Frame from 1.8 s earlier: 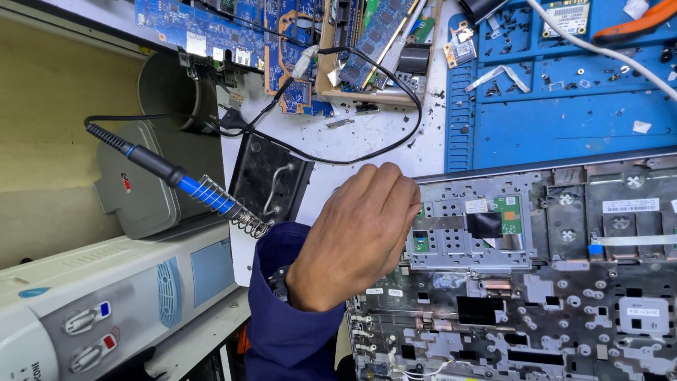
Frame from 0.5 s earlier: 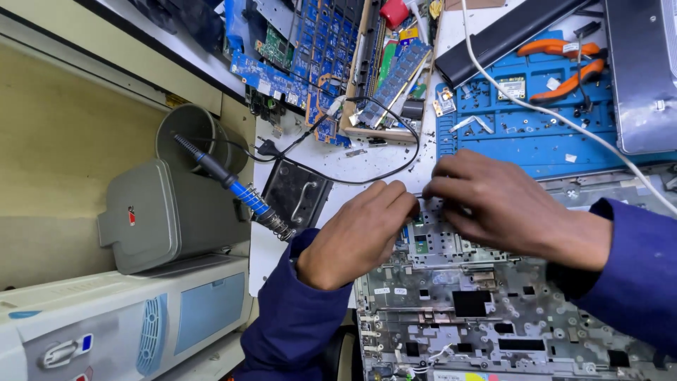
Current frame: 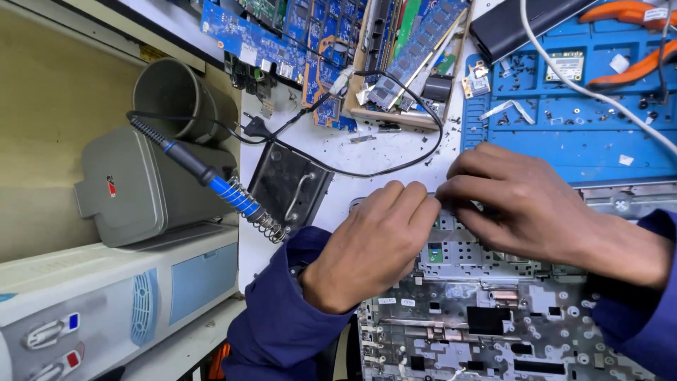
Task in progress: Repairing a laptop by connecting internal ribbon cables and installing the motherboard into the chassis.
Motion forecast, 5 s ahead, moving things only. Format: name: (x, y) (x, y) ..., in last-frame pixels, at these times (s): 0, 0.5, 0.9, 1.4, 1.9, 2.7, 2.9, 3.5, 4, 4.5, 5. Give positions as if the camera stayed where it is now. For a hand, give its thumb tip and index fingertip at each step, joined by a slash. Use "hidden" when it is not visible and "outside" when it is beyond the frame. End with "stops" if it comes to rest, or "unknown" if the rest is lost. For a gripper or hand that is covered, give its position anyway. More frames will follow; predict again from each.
left hand: (407, 217)/(423, 220) (413, 217)/(421, 222) (414, 220)/(433, 221) (431, 208)/(432, 225) (421, 217)/(434, 218) (423, 229)/(433, 222) (425, 231)/(434, 220) (434, 221)/(438, 213) (440, 218)/(436, 216) stops

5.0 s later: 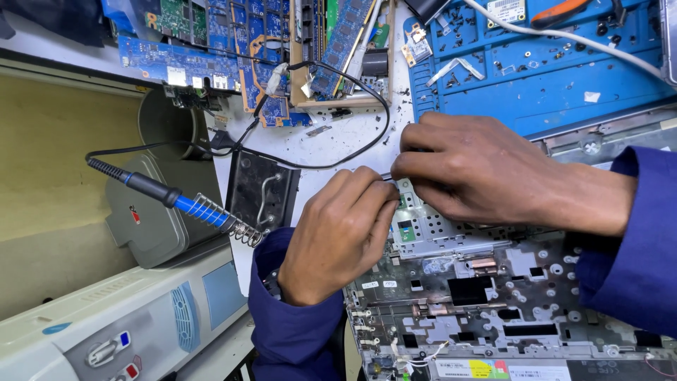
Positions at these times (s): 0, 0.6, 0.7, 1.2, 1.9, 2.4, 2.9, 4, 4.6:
silver-white flat ribbon cable: (403, 187) (405, 188) (405, 187) (396, 187) (402, 182) (411, 184) (411, 179) (414, 170) (415, 168)
left hand: (394, 201)/(390, 199) (397, 198)/(391, 196) (396, 197)/(391, 197) (371, 206)/(381, 202) (370, 209)/(384, 206) (387, 200)/(393, 204) (386, 204)/(395, 201) (376, 191)/(389, 194) (386, 189)/(385, 203)
right hand: (419, 177)/(409, 176) (420, 177)/(411, 176) (421, 176)/(410, 176) (408, 185)/(399, 177) (418, 180)/(402, 172) (431, 175)/(408, 171) (430, 174)/(417, 171) (430, 174)/(417, 166) (429, 175)/(418, 165)

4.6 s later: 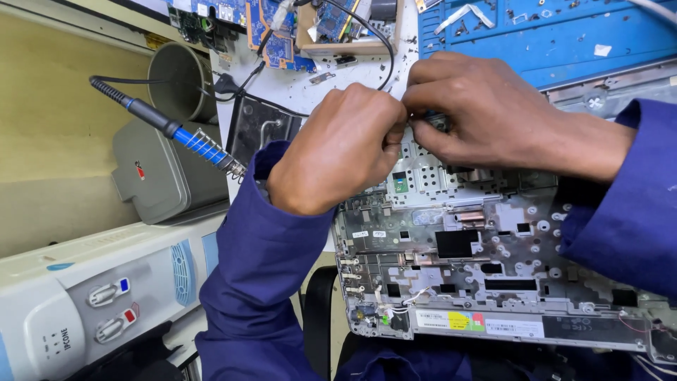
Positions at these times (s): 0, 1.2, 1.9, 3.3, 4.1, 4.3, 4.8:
silver-white flat ribbon cable: (410, 116) (404, 122) (411, 120) (408, 119) (406, 122) (405, 123) (395, 155)
left hand: (379, 136)/(377, 150) (367, 143)/(380, 154) (377, 133)/(385, 158) (378, 146)/(385, 147) (387, 141)/(383, 142) (387, 141)/(383, 143) (360, 240)/(351, 229)
right hand: (424, 125)/(414, 116) (420, 121)/(406, 118) (421, 121)/(410, 115) (423, 119)/(408, 115) (422, 123)/(410, 115) (422, 123)/(406, 115) (391, 146)/(390, 130)

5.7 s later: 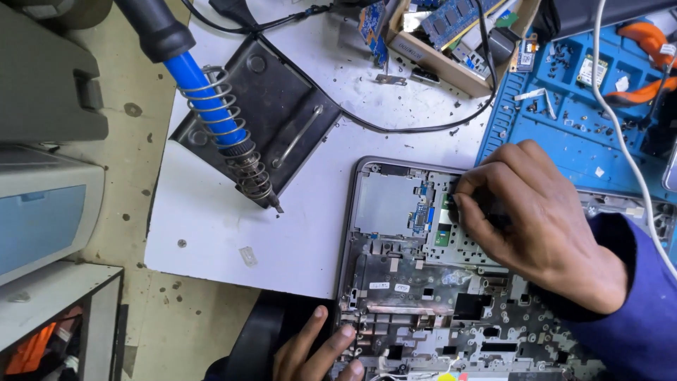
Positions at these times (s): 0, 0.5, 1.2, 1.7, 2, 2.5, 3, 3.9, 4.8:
right hand: (457, 201)/(468, 192) (451, 197)/(464, 195) (451, 195)/(464, 196) (448, 195)/(461, 196) (446, 196)/(461, 197) (448, 198)/(457, 196) stops

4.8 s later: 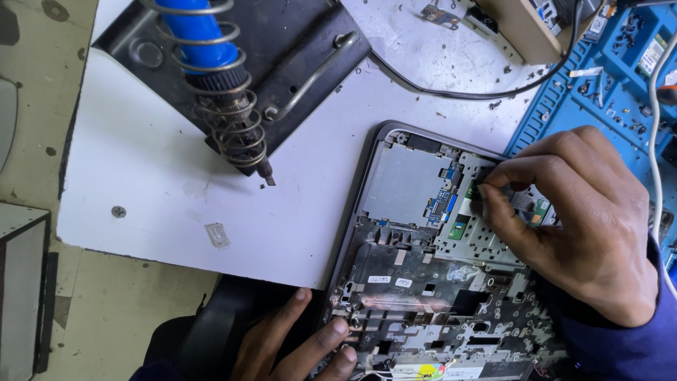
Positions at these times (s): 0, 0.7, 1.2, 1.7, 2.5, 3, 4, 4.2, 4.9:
left hand: (350, 359)/(351, 345) (350, 358)/(349, 346) (351, 361)/(352, 348) (353, 368)/(357, 351) (350, 366)/(354, 349) (348, 368)/(353, 351) outside/(356, 352) outside/(358, 350) outside/(344, 348)
right hand: (484, 184)/(496, 180) (479, 184)/(495, 183) (490, 201)/(485, 184) (513, 190)/(495, 191) (515, 195)/(496, 190) (496, 196)/(504, 173) (491, 186)/(508, 172) (504, 186)/(508, 173) outside/(568, 370)

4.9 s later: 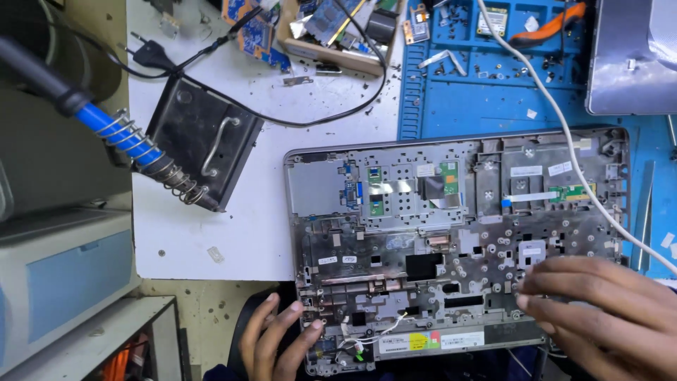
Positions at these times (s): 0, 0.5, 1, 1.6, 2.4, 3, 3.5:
laptop palmrest chassis: (457, 249) (462, 243) (468, 238) (473, 241) (490, 242) (478, 245) (496, 300)
black ribbon cable with blue tab: (434, 187) (434, 187) (447, 194) stops
left hand: (322, 365)/(324, 323) (471, 303)/(467, 258) (464, 212)/(464, 190) (502, 271)/(495, 225) (502, 211)/(524, 199) outside outside
right hand: (541, 326)/(512, 299) (554, 336)/(542, 297) (559, 337)/(548, 296) (566, 329)/(546, 291) (578, 323)/(562, 293) (569, 330)/(554, 296) outside/(569, 351)

